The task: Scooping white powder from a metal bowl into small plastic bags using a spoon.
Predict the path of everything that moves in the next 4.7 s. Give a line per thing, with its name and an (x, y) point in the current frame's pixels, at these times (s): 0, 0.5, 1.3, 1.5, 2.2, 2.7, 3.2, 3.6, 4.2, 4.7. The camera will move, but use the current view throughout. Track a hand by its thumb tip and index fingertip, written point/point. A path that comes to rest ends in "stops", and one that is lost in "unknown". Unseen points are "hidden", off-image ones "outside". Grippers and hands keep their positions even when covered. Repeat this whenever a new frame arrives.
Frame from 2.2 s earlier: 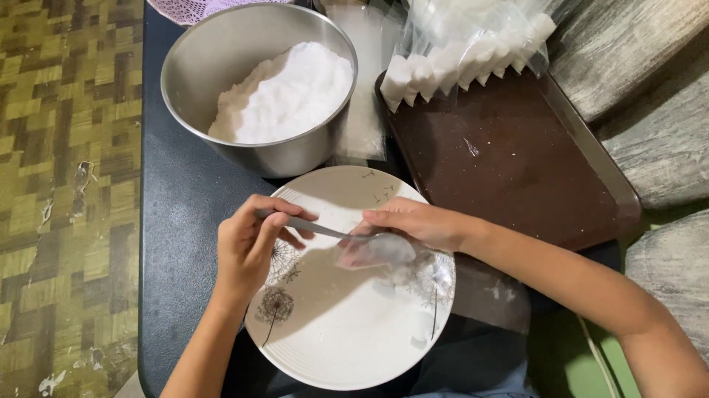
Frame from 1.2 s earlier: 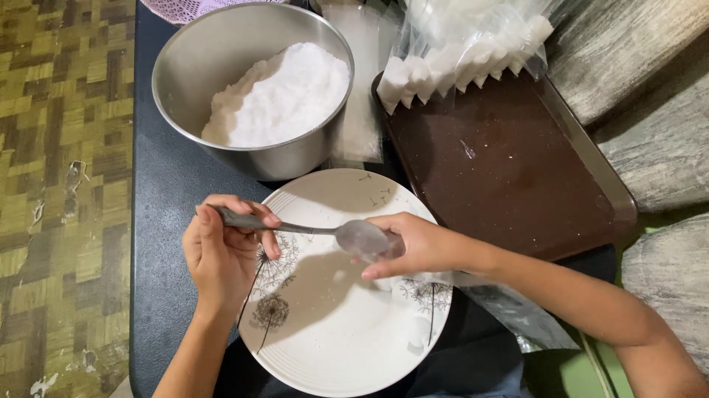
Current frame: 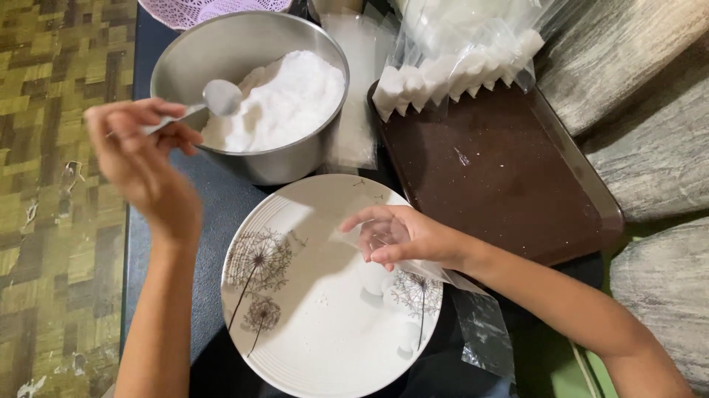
metal spoon: (183, 113) (195, 124) (209, 106) (221, 84) (181, 85) (243, 111) (299, 136) (307, 140) (314, 146) (328, 150)
left hand: (117, 122)/(151, 120) (161, 30)/(185, 74) (178, 42)/(201, 65) (195, 35)/(218, 68) (56, 45)/(88, 53) (147, 33)/(156, 52) (231, 42)/(239, 78) (245, 44)/(256, 88) (257, 45)/(270, 95) (280, 57)/(305, 100)
right hand: (372, 256)/(343, 232) (371, 242)/(341, 225) (371, 239)/(341, 222) (370, 242)/(340, 220) (383, 244)/(341, 216) (389, 245)/(342, 218) (397, 243)/(341, 212) (397, 238)/(364, 223) (396, 236)/(357, 226) (396, 239)/(345, 214)

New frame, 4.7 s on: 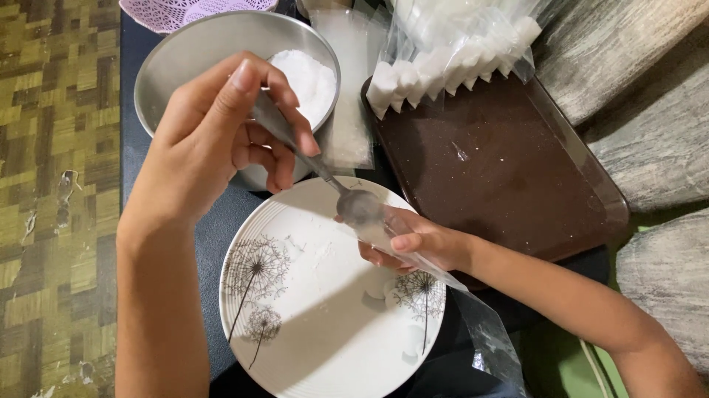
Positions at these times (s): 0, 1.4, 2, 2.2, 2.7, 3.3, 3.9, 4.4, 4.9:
metal spoon: (315, 163) (192, 94) (175, 91) (205, 103) (289, 148) (343, 178) (324, 158) (175, 55) (196, 73)
left hand: (255, 67)/(287, 110) (58, 26)/(114, 60) (20, 40)/(61, 61) (63, 33)/(93, 54) (199, 43)/(221, 85) (292, 76)/(308, 127) (244, 59)/(284, 97) (6, 25)/(64, 36) (92, 25)/(137, 49)

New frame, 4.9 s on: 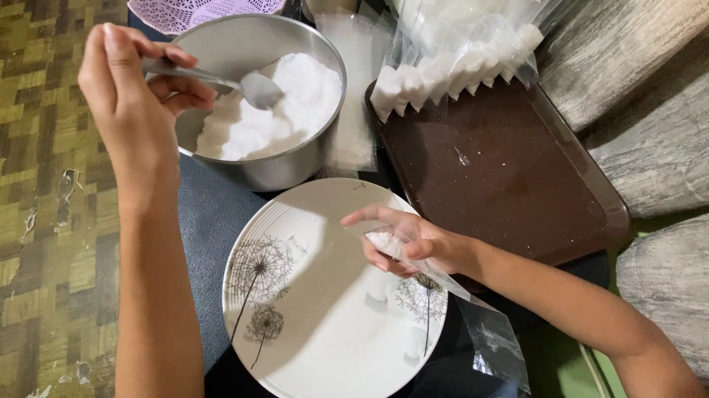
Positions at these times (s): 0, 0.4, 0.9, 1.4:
metal spoon: (208, 76) (213, 93) (180, 85) (236, 114)
left hand: (110, 30)/(152, 53) (96, 24)/(141, 57) (26, 33)/(71, 53) (103, 29)/(130, 56)

